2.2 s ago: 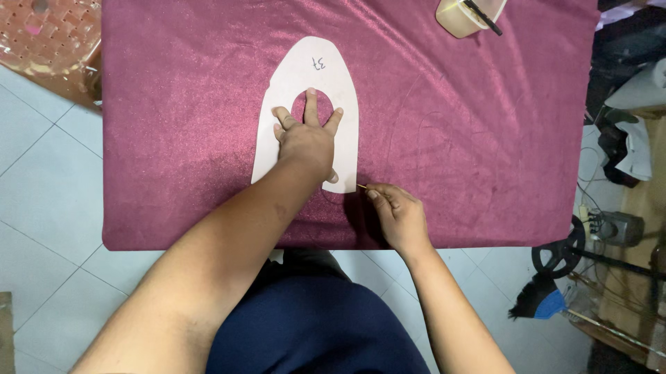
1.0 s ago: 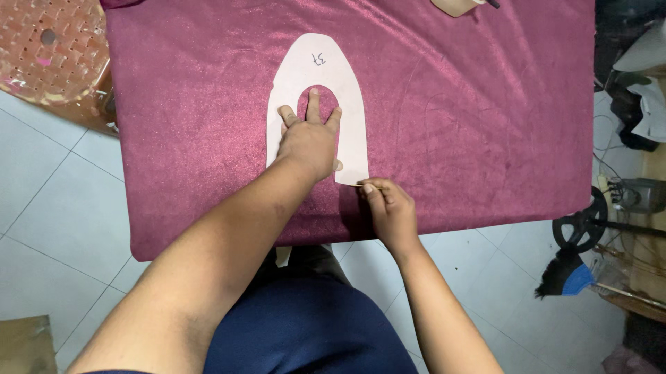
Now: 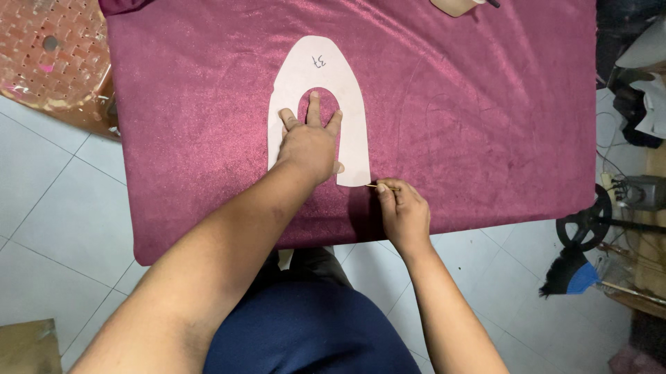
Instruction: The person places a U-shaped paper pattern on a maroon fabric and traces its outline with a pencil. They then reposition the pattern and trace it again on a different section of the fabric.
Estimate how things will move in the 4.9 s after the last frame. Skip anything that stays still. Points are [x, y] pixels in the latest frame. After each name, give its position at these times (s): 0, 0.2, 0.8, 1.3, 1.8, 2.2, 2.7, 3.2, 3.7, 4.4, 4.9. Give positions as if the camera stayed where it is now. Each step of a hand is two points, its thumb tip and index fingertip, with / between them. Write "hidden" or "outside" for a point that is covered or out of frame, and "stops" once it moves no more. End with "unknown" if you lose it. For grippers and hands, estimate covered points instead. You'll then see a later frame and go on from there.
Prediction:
thin yellowish pencil: [375, 186] [380, 185] [346, 187] [346, 183] [351, 159] [352, 151] [356, 114] [355, 95] [343, 85] [340, 84] [321, 91]
left hand: [337, 171]/[339, 110] [338, 171]/[342, 113] [338, 172]/[339, 116] [297, 154]/[328, 120] [283, 142]/[301, 111] [268, 138]/[296, 101] [292, 158]/[294, 116] [293, 163]/[294, 125] stops
right hand: [381, 185]/[382, 181] [386, 184]/[386, 181] [353, 189]/[349, 185] [352, 182]/[350, 181] [355, 157]/[354, 154] [357, 149]/[356, 151] [359, 109]/[357, 113] [358, 92]/[358, 92] [347, 78]/[343, 82] [340, 77]/[339, 81] [319, 89]/[316, 91]

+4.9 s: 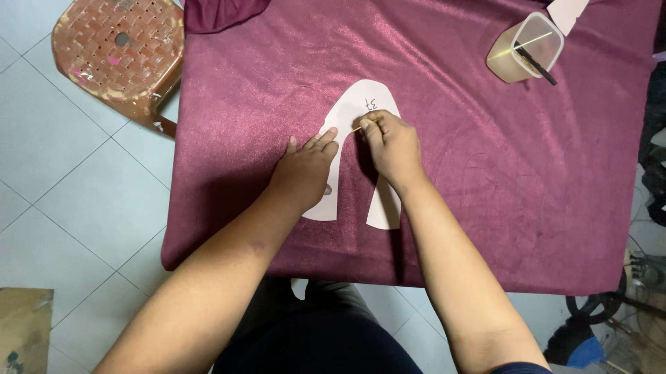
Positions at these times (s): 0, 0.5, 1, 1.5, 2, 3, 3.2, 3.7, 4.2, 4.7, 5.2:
thin yellowish pencil: [363, 127] [350, 148] [349, 177] [350, 199] [352, 172] [352, 219] [335, 219] [322, 217] [325, 217] [339, 221] [352, 217]
left hand: [325, 191]/[332, 151] [321, 185]/[333, 148] [324, 205]/[337, 140] [326, 202]/[338, 141] stops
right hand: [363, 124]/[359, 125] [354, 148]/[353, 143] [354, 182]/[352, 178] [353, 206]/[352, 201] [356, 163]/[358, 166] [359, 222]/[357, 217] [339, 222]/[334, 216] [331, 221]/[324, 215] [327, 220]/[324, 215] [345, 226]/[344, 221] [357, 217]/[359, 214]

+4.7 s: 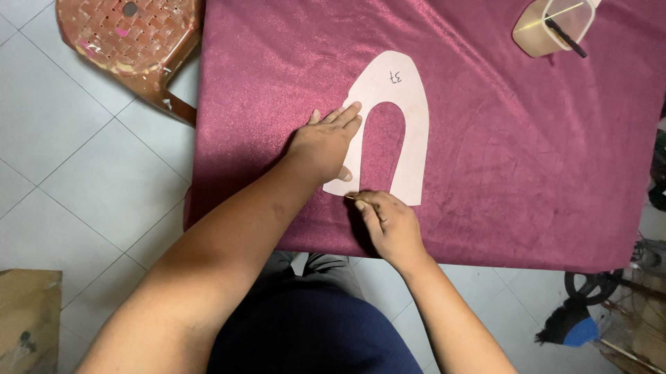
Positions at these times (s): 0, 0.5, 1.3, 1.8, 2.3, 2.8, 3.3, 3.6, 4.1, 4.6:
U-shaped paper pattern marked 37: [387, 91] [387, 91] [387, 91] [387, 91] [387, 91] [387, 89] [374, 90] [333, 83] [280, 78] [282, 83]
thin yellowish pencil: [356, 199] [368, 196] [385, 138] [339, 175] [335, 191] [407, 175] [406, 197] [424, 235] [421, 226] [427, 204]
left hand: [345, 180]/[358, 115] [344, 180]/[357, 116] [350, 161]/[349, 156] [361, 210]/[362, 195] [367, 200]/[371, 172] [339, 196]/[345, 172] [336, 165]/[335, 150] [286, 168]/[285, 158] [256, 170]/[246, 157] [369, 216]/[382, 191]
right hand: [363, 204]/[361, 199] [374, 195]/[375, 193] [388, 136]/[385, 134] [342, 177]/[343, 174] [338, 190]/[337, 186] [415, 167]/[409, 154] [394, 196]/[402, 181] [438, 213]/[419, 209] [417, 222]/[419, 218] [422, 198]/[421, 198]

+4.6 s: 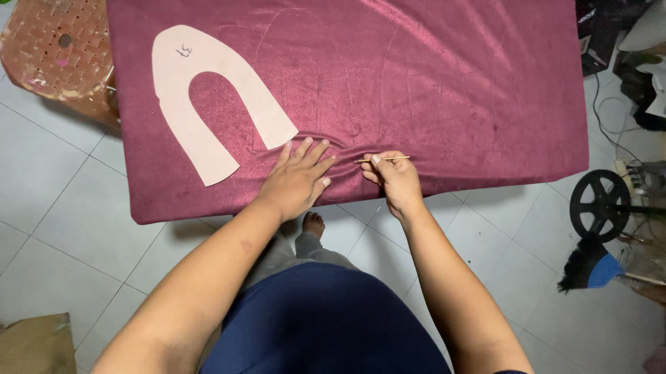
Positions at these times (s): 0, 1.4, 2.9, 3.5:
thin yellowish pencil: [383, 159] [357, 195] [367, 185] [333, 44]
left hand: [326, 181]/[334, 155] [329, 179]/[331, 143] [332, 192]/[335, 153] [235, 194]/[221, 158]
right hand: [376, 155]/[376, 155] [348, 197]/[352, 194] [358, 184]/[364, 182] [317, 35]/[323, 34]

